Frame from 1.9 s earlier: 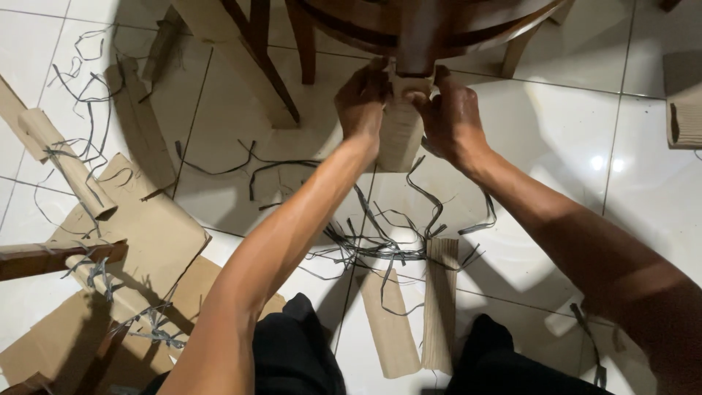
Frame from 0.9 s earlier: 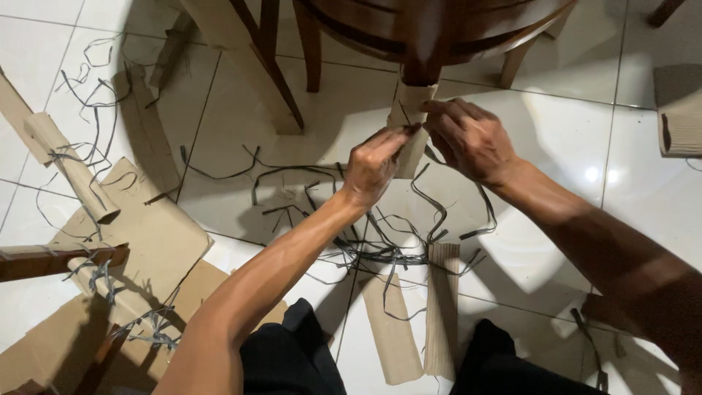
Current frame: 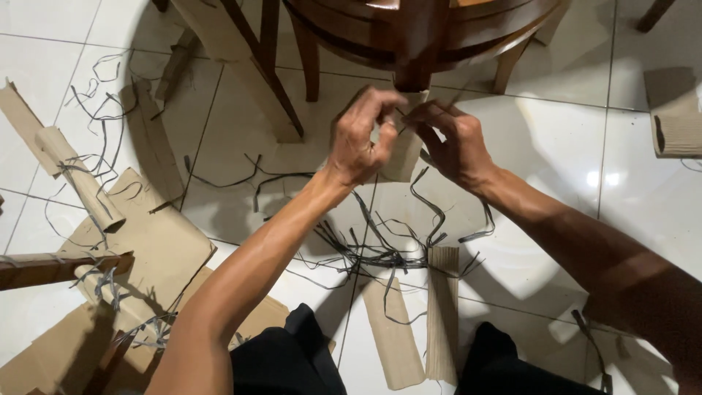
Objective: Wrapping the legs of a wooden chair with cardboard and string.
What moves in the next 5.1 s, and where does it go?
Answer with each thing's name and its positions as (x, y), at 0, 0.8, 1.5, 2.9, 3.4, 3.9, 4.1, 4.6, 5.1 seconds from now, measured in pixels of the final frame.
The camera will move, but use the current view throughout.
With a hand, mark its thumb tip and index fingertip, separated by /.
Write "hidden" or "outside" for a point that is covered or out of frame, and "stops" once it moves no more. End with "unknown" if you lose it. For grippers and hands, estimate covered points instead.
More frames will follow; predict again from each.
gray plastic string: (404, 114) (406, 106) (405, 107) (416, 112) (411, 103) (407, 103) (393, 100) stops
left hand: (394, 118)/(405, 99) (389, 107)/(391, 113) (381, 115)/(388, 120) (401, 131)/(406, 111) (413, 110)/(409, 118) (381, 111)/(385, 101) (365, 111)/(371, 93) (306, 188)/(299, 189) (280, 197)/(276, 196)
right hand: (409, 121)/(405, 120) (423, 109)/(424, 114) (434, 107)/(425, 109) (418, 112)/(424, 111) (415, 113)/(422, 117) (435, 103)/(442, 103) (437, 117)/(452, 96) (444, 228)/(434, 217) (452, 243)/(456, 241)

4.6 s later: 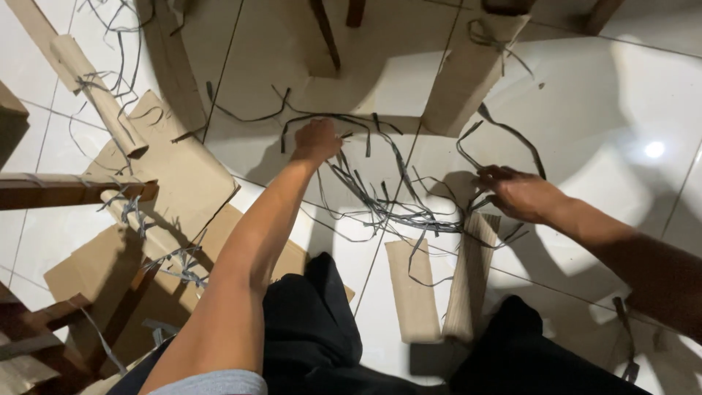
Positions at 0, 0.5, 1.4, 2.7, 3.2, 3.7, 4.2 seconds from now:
cardboard sleeve: (468, 75) (468, 75) (468, 75) (468, 75) (451, 89) (459, 87) (454, 78)
gray plastic string: hidden hidden (369, 224) (581, 130) (468, 86) (470, 91) (471, 76)
left hand: (338, 141)/(330, 141) (310, 149)/(306, 148) (362, 247)/(346, 231) (408, 93)/(408, 97) (459, 98)/(423, 79) (461, 100)/(435, 66) (430, 68)/(434, 66)
right hand: (488, 198)/(478, 185) (494, 215)/(498, 213) (487, 200)/(490, 198) (646, 47)/(623, 57) (471, 78)/(469, 76) (462, 94)/(451, 81) (469, 84)/(480, 71)

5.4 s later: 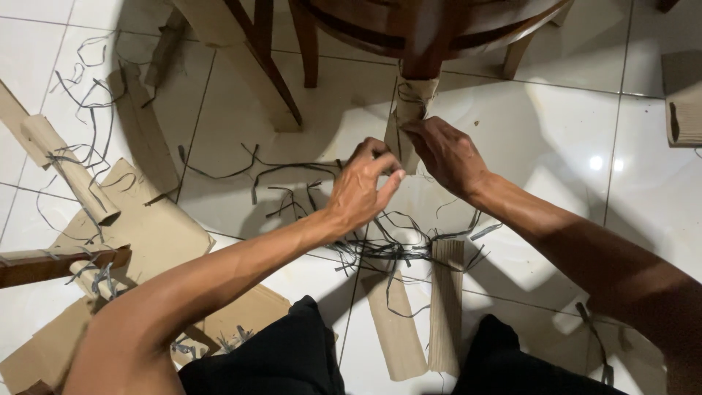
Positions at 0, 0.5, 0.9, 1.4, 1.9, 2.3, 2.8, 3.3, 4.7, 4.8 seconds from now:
left hand: (399, 174)/(394, 174) (399, 128)/(406, 130) (384, 134)/(378, 130) (395, 127)/(397, 129) (379, 118)/(390, 121) (388, 130)/(388, 127) (362, 123)/(367, 121) (403, 150)/(409, 148) (407, 125)/(409, 133) (407, 126)/(409, 131)
right hand: (417, 136)/(409, 128) (415, 137)/(413, 139) (412, 141)/(417, 140) (412, 137)/(411, 138) (435, 132)/(431, 138) (429, 128)/(429, 134) (430, 127)/(427, 131) (412, 132)/(411, 130) (421, 122)/(430, 133) (419, 124)/(427, 134)

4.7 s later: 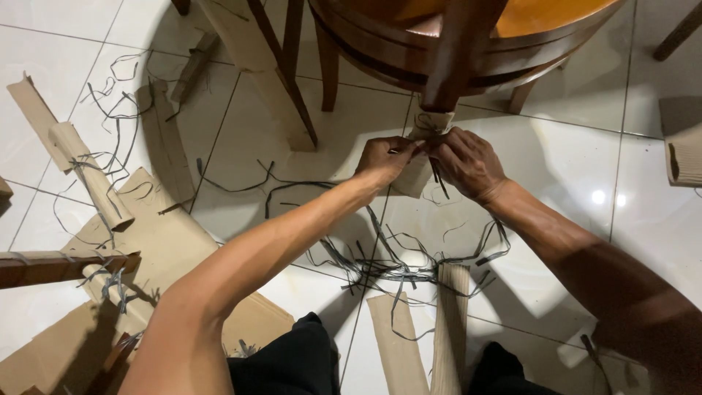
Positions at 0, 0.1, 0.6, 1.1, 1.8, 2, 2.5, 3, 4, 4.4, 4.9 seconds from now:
gray plastic string: (304, 183) (304, 183) (304, 183) (304, 183) (302, 174) (300, 170) (303, 166) (353, 195) (394, 204) (447, 171) (435, 148)
left hand: (416, 147)/(417, 155) (416, 148)/(417, 153) (396, 141)/(398, 149) (326, 198)/(325, 200) (288, 187)/(296, 180) (286, 183)/(290, 182) (301, 175)/(304, 163) (343, 204)/(350, 202) (371, 210)/(369, 214) (399, 183)/(389, 169) (429, 176)/(402, 159)
right hand: (430, 145)/(439, 156) (429, 146)/(436, 156) (441, 151)/(440, 156) (448, 228)/(445, 223) (442, 240)/(439, 236) (441, 241)/(439, 236) (437, 231)/(432, 230) (392, 215)/(392, 202) (409, 214)/(411, 198) (461, 193)/(452, 193) (432, 152)/(428, 156)

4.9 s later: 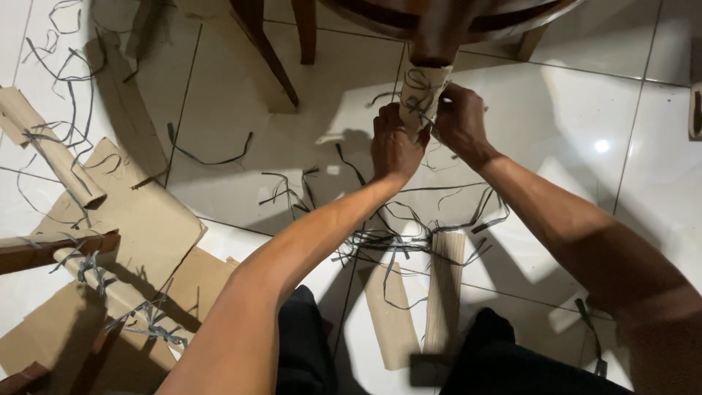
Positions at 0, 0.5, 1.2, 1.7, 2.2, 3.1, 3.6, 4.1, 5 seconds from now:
gray plastic string: (437, 101) (398, 102) (393, 115) (295, 168) (298, 148) stops
gray plastic string: (355, 172) (355, 172) (355, 172) (355, 172) (355, 172) (342, 177) (338, 194) (480, 99) (372, 108)
left hand: (432, 128)/(402, 109) (390, 106)/(391, 101) (375, 116)/(378, 113) (282, 154)/(280, 159) (323, 174)/(320, 178) (362, 156)/(358, 162) (383, 153)/(378, 158) (374, 119)/(376, 103) (372, 108)/(363, 119)
right hand: (436, 99)/(432, 104) (433, 111)/(427, 112) (459, 132)/(460, 134) (427, 214)/(425, 206) (436, 190)/(440, 185) (420, 182)/(414, 183) (385, 165)/(382, 172) (505, 97)/(495, 102) (452, 136)/(458, 133)

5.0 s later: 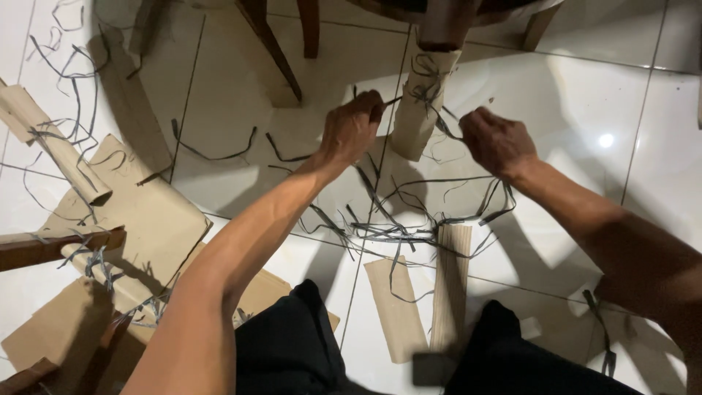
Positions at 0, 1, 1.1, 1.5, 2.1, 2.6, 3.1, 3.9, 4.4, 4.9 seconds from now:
gray plastic string: (397, 100) (410, 112) (413, 116) (423, 108) stops
left hand: (383, 104)/(374, 116) (412, 146)/(416, 136) (418, 145)/(422, 136) (404, 113)/(414, 106) (416, 120)/(410, 127) (415, 107)/(413, 110) (395, 94)/(399, 98) (404, 89)/(402, 94) (408, 98)/(403, 87) (403, 99)/(394, 93)
right hand: (464, 131)/(470, 128) (422, 117)/(422, 117) (422, 120)/(421, 119) (425, 121)/(421, 121) (423, 121)/(427, 122) (431, 113)/(430, 116) (450, 103)/(445, 108) (453, 103)/(449, 104) (444, 106)/(450, 96) (447, 110)/(456, 101)

